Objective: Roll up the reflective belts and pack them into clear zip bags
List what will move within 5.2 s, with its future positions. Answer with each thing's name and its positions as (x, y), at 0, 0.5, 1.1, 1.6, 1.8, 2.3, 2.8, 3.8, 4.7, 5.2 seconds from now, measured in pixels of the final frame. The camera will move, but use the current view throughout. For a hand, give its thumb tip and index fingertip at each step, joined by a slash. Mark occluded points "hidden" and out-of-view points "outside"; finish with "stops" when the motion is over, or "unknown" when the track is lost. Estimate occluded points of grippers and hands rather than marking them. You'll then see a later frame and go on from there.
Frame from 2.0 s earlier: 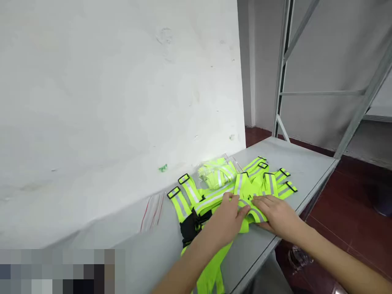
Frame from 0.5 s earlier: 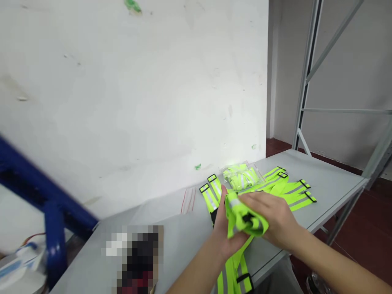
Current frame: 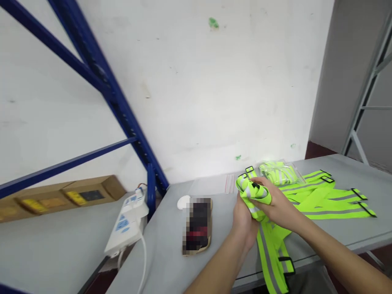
rolled neon yellow reflective belt: (252, 196) (237, 191) (250, 192) (250, 192) (248, 191) (252, 177) (255, 175) (261, 192) (246, 180) (261, 175)
clear zip bag: hidden hidden hidden hidden hidden (214, 179) (221, 174) (230, 165) (242, 149) hidden
right hand: (252, 198)/(249, 188) (232, 192)/(231, 189) (245, 175)/(248, 186) (244, 176)/(246, 184) (244, 177)/(247, 174) (248, 179)/(256, 185) (253, 179)/(254, 166) (272, 192)/(262, 189) (252, 182)/(245, 174) (263, 176)/(259, 171)

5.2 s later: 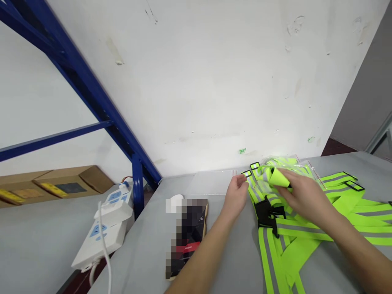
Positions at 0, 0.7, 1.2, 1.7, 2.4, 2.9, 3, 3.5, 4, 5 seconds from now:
rolled neon yellow reflective belt: (276, 180) (355, 150) (332, 191) (302, 204) (290, 203) (275, 218) (269, 230) (269, 275) (275, 257) (302, 220)
clear zip bag: hidden hidden (235, 198) (235, 198) (235, 198) (235, 198) (240, 203) (311, 218) hidden hidden
left hand: (246, 180)/(245, 176) (243, 175)/(253, 173) (292, 201)/(283, 184) (277, 196)/(257, 190) (287, 208)/(284, 196) (212, 188)/(227, 184) (225, 188)/(225, 191) (266, 199)/(271, 203) (266, 208)/(277, 200) (275, 216)/(266, 202)
right hand: (279, 183)/(271, 174) (357, 148)/(356, 141) (337, 184)/(331, 170) (309, 195)/(298, 181) (290, 189)/(281, 178) (293, 222)/(273, 204) (298, 233)/(267, 216) (269, 283)/(256, 289) (276, 259)/(265, 263) (376, 227)/(331, 196)

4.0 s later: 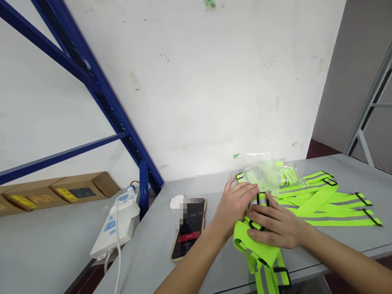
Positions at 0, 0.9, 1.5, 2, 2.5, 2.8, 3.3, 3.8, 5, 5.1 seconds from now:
rolled neon yellow reflective belt: (256, 233) (276, 204) (280, 208) (277, 219) (272, 226) (283, 194) (260, 192) (272, 194) (253, 196) (252, 198)
clear zip bag: (260, 172) (295, 212) (269, 231) (264, 222) (263, 230) (262, 235) (240, 238) (231, 248) (225, 261) (218, 261)
left hand: (250, 197)/(259, 191) (257, 203)/(253, 196) (261, 212)/(260, 214) (260, 212)/(257, 218) unknown
right hand: (258, 237)/(246, 234) (318, 200)/(301, 186) (294, 197)/(284, 188) (271, 223)/(272, 207) (270, 228)/(270, 212) (278, 202)/(277, 195) (257, 197)/(254, 186) (268, 204)/(265, 189) (260, 203)/(257, 195) (260, 202)/(257, 194)

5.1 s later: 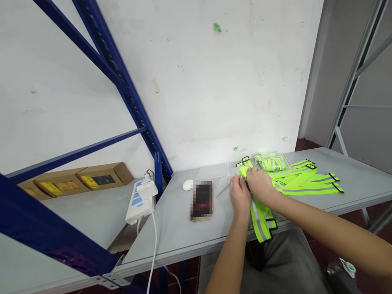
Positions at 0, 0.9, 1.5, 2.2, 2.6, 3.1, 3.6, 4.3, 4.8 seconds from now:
rolled neon yellow reflective belt: (247, 174) (246, 182) (246, 187) (252, 184) (246, 177) (243, 176) (240, 176) stops
clear zip bag: (229, 180) (240, 171) (234, 177) (238, 175) stops
left hand: (241, 179)/(244, 184) (245, 178)/(248, 179) (236, 177)/(241, 174) (242, 180)/(243, 184) (245, 184)/(248, 187) (241, 183)/(245, 184) (239, 183)/(242, 185) (244, 186)/(246, 191) (243, 189)/(235, 177)

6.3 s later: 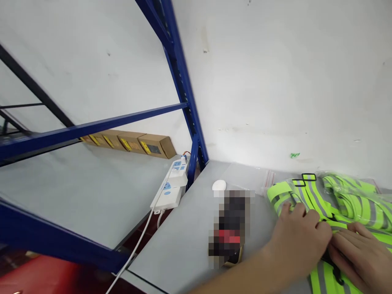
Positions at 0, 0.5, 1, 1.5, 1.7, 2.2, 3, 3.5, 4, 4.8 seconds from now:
rolled neon yellow reflective belt: (287, 200) (293, 199) (301, 199) (301, 199) (299, 198) (299, 196) (302, 199) (325, 200) (317, 214) (309, 226)
clear zip bag: (288, 202) (294, 201) (303, 201) (302, 201) (301, 200) (300, 197) (303, 202) (326, 198) (316, 210) (308, 221)
left hand: (320, 235)/(317, 235) (316, 250)/(317, 231) (314, 226)/(317, 225) (306, 239)/(310, 226) (298, 234)/(305, 226) (312, 220)/(315, 212) (303, 236)/(310, 227) (319, 234)/(319, 188) (309, 195)/(303, 187) (291, 182)/(296, 195)
right hand: (330, 245)/(338, 246) (330, 240)/(347, 253) (332, 247)/(340, 256) (342, 226)/(336, 225) (330, 223)/(333, 227) (330, 227)/(333, 232) (330, 240)/(321, 233) (352, 193)/(355, 189) (335, 191)/(319, 178) (330, 205)/(326, 204)

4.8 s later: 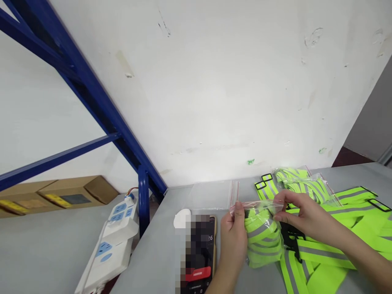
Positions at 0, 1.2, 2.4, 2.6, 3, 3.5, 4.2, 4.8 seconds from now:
rolled neon yellow reflective belt: (263, 237) (269, 240) (274, 244) (273, 240) (271, 239) (272, 240) (270, 226) (268, 226)
clear zip bag: (262, 232) (267, 235) (272, 240) (272, 236) (270, 236) (271, 236) (269, 224) (266, 223)
left hand: (243, 202)/(253, 208) (267, 211)/(255, 209) (267, 219)/(255, 205) (263, 222)/(262, 209) (259, 219)/(252, 215) (266, 222)/(262, 219) (257, 218)/(260, 217) (262, 219)/(254, 201)
right hand: (274, 212)/(276, 207) (271, 215)/(275, 210) (276, 210)/(278, 213) (275, 207)/(277, 212) (275, 214)/(277, 212) (276, 212)/(277, 214) (278, 212)/(281, 217) (273, 212)/(278, 219)

